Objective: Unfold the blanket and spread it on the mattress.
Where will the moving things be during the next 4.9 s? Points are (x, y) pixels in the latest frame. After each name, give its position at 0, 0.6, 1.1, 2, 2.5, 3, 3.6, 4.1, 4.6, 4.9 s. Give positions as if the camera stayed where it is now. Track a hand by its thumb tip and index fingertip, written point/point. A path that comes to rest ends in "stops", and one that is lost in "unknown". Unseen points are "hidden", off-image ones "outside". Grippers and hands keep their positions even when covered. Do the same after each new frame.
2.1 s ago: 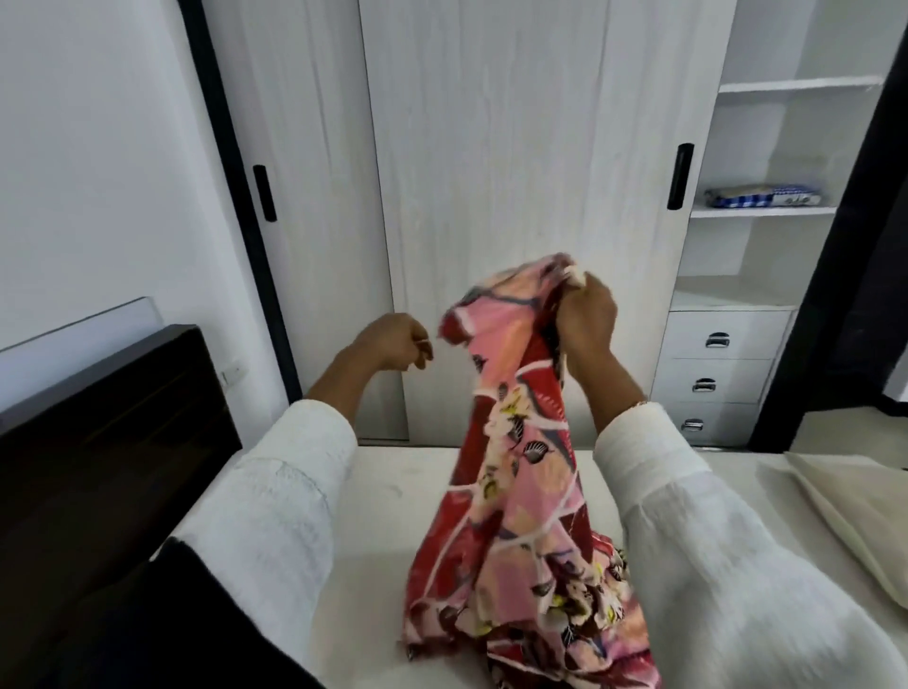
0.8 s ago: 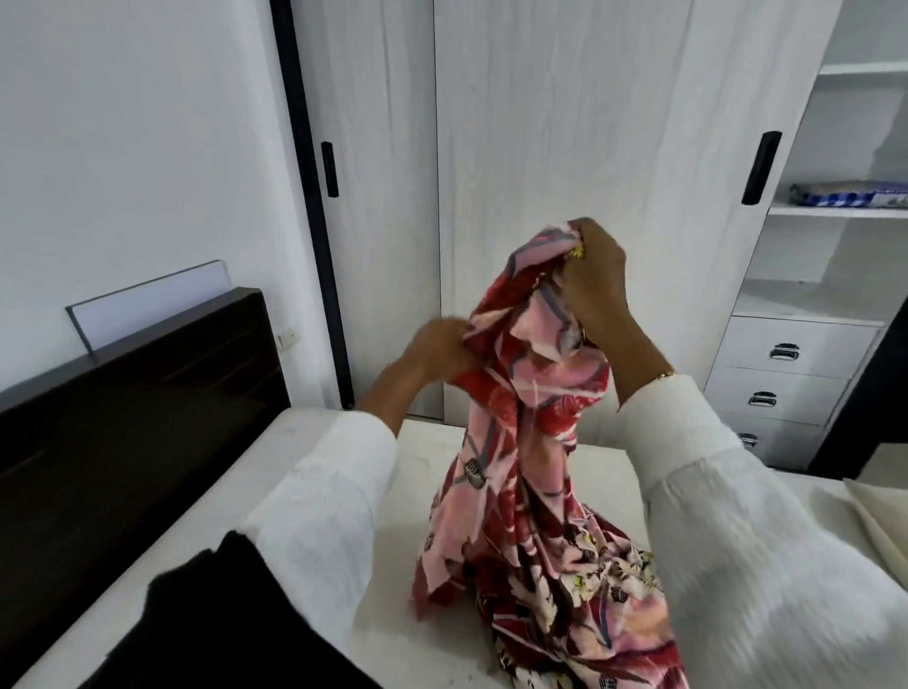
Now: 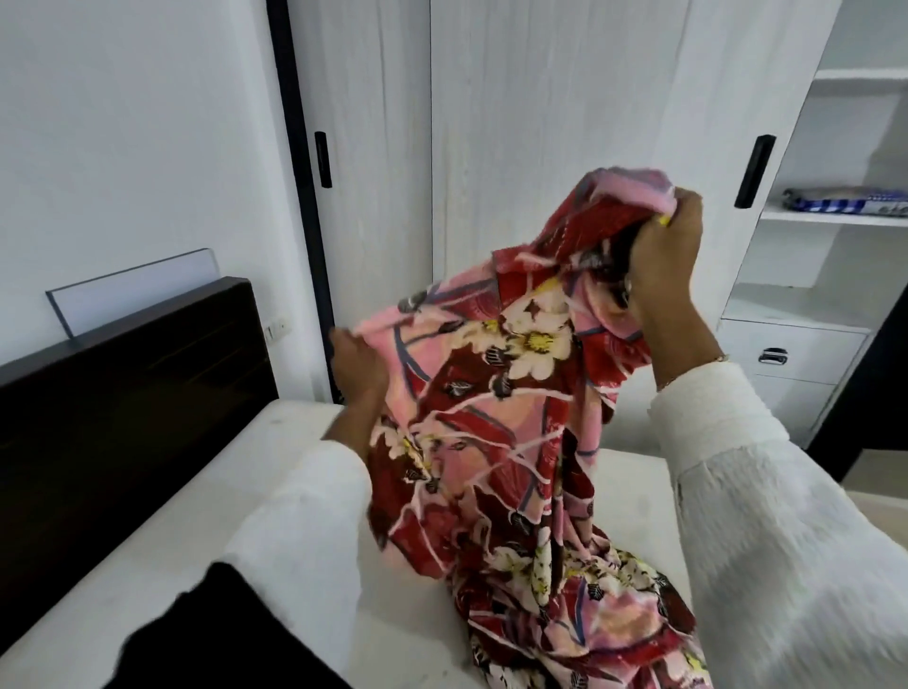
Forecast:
pink and red floral blanket: (518, 448) (497, 477) (478, 501) (423, 482) (452, 520) (338, 527) (154, 508) (177, 536) (184, 562) (190, 551)
left hand: (350, 337)/(350, 338) (445, 292)/(421, 260) (440, 286)/(456, 271) (376, 211)/(364, 250) (450, 331)/(452, 316) (213, 326)/(219, 315) outside outside (33, 517)/(53, 518) (67, 493)/(90, 510)
right hand: (650, 225)/(645, 199) (475, 240)/(478, 231) (455, 320)/(480, 272) (455, 422)/(474, 362) (448, 306)/(456, 263) (340, 463)/(361, 396) (183, 354)/(188, 344) outside/(1, 562) (173, 543)/(170, 515) (157, 555)/(138, 548)

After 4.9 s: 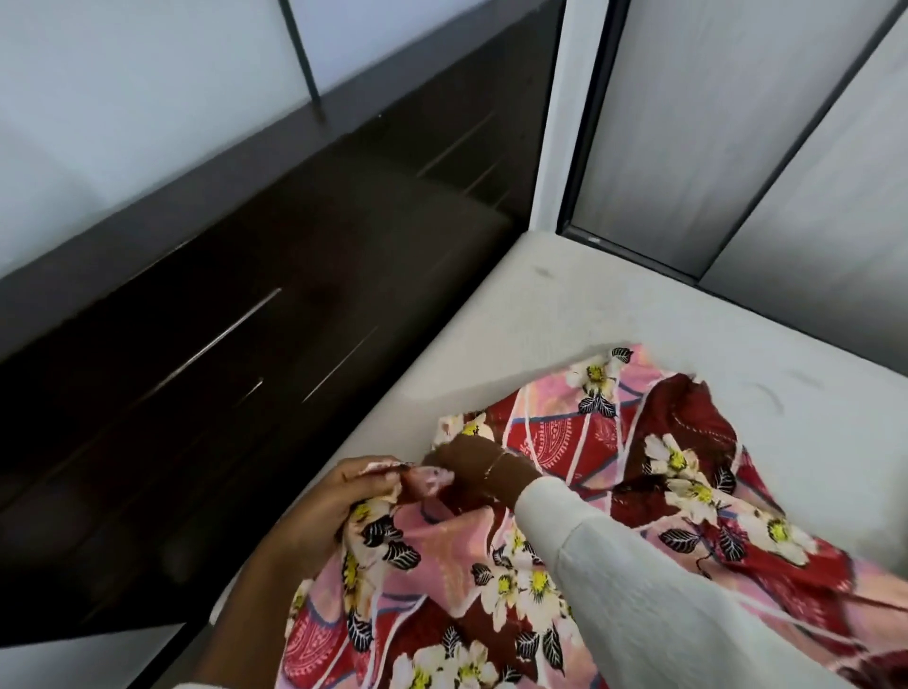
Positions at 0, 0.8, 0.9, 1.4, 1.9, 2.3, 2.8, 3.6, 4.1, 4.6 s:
pink and red floral blanket: (546, 568) (517, 390) (522, 393) (560, 403) (588, 378) (555, 354) (533, 353) (587, 396) (536, 417) (484, 423)
left hand: (406, 505)/(416, 489) (420, 371)/(384, 346) (425, 394)/(386, 342) (514, 405)/(486, 359) (538, 397)/(510, 327) (532, 392)/(504, 324) unknown
right hand: (449, 481)/(421, 456) (549, 190)/(543, 181) (558, 211)/(551, 202) (590, 322)/(606, 305) (589, 281)/(598, 280) (560, 246)/(569, 240) (516, 233)/(520, 229) (494, 381)/(502, 386) (421, 400)/(427, 389) (365, 408)/(361, 407)

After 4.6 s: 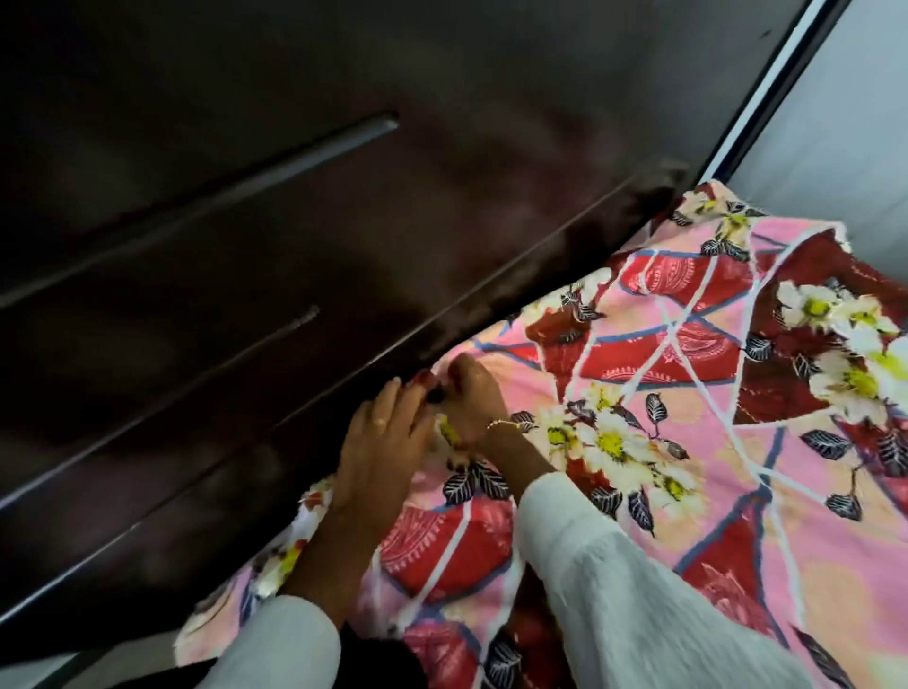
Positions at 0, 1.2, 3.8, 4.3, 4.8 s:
pink and red floral blanket: (638, 462) (514, 605) hidden hidden outside
left hand: (415, 429)/(425, 400) outside unknown
right hand: (446, 391)/(441, 389) (255, 661)/(256, 617) unknown

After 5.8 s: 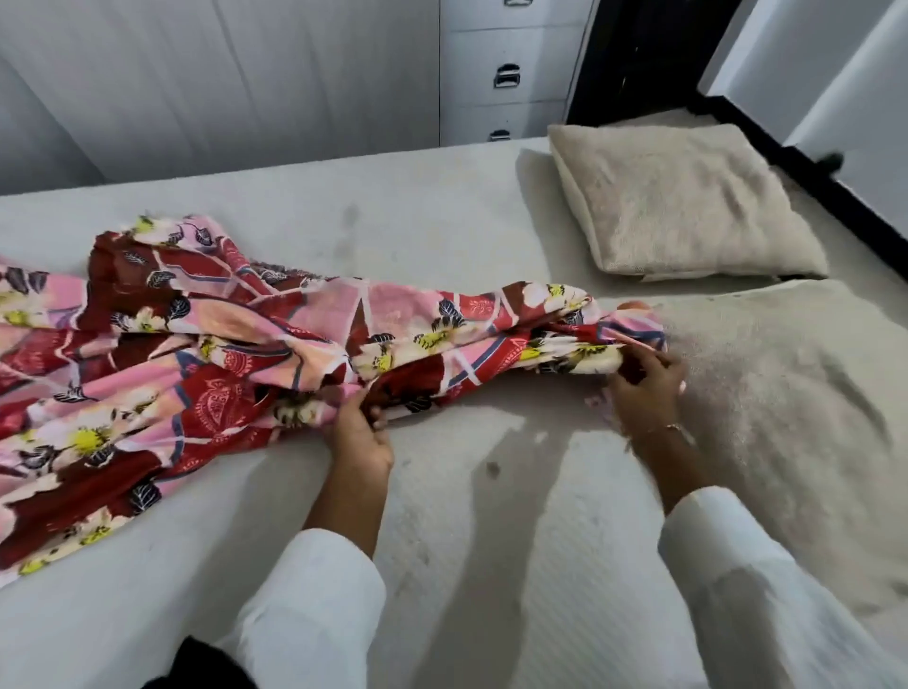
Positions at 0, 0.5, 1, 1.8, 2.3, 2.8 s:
pink and red floral blanket: (227, 362) (157, 380) (73, 429) outside outside outside
left hand: (368, 389)/(368, 386) (580, 365)/(571, 370) (291, 494)/(304, 517) (61, 607)/(76, 585) unknown

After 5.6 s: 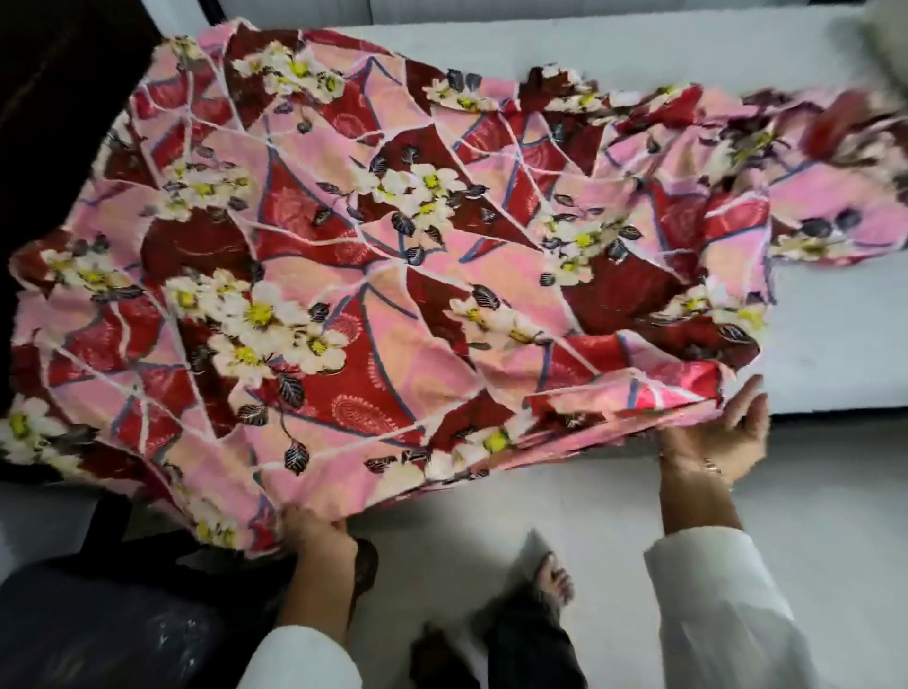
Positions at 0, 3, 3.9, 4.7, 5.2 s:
pink and red floral blanket: (390, 277) outside (829, 239) (662, 200) (676, 93)
left hand: (302, 499)/(308, 486) (897, 371)/(898, 348) (862, 278)/(885, 273) (659, 147)/(648, 128) (691, 2)/(676, 5)
right hand: (759, 377)/(749, 357) outside outside (750, 156)/(735, 141) outside/(772, 6)

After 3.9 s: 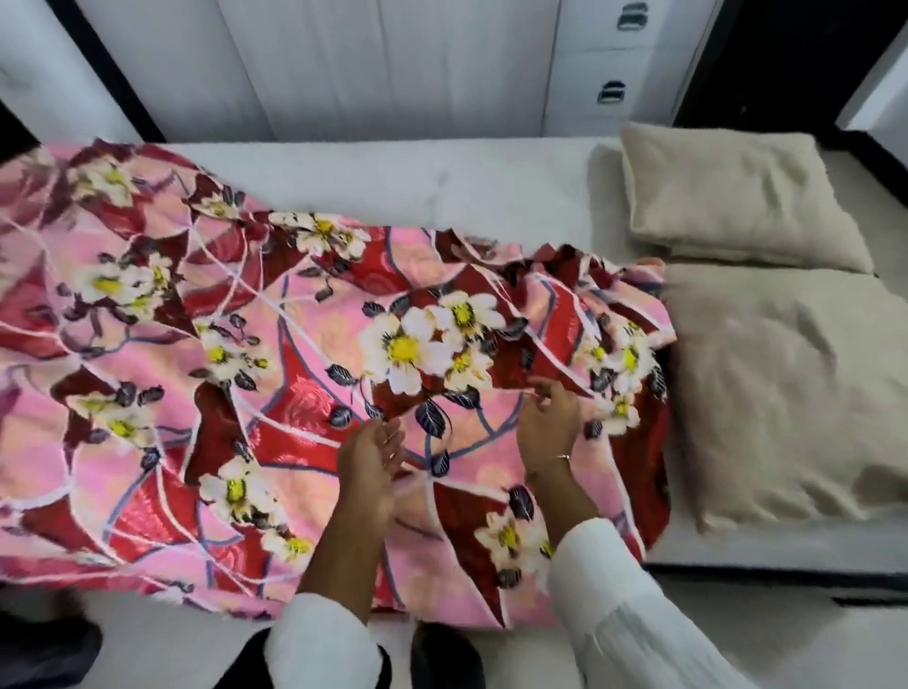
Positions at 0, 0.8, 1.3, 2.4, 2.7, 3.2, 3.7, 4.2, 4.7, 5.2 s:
pink and red floral blanket: (305, 384) (358, 313) (397, 217) (450, 208) (453, 186) (447, 204) (358, 216) (260, 238) (246, 220) (248, 221)
left hand: (379, 422)/(388, 421) (372, 264)/(376, 245) (418, 142)/(410, 143) (439, 146)/(429, 142) (444, 119)/(440, 120) (450, 132)/(445, 121) (325, 195)/(319, 193) (219, 217)/(217, 202) (211, 167)/(225, 156) (226, 162)/(228, 161)
right hand: (532, 399)/(527, 383) (464, 276)/(466, 260) (498, 134)/(506, 145) (516, 139)/(517, 137) (460, 133)/(468, 124) (465, 151)/(473, 147) (396, 200)/(399, 189) (308, 219)/(304, 210) (288, 171)/(282, 163) (293, 184)/(293, 182)

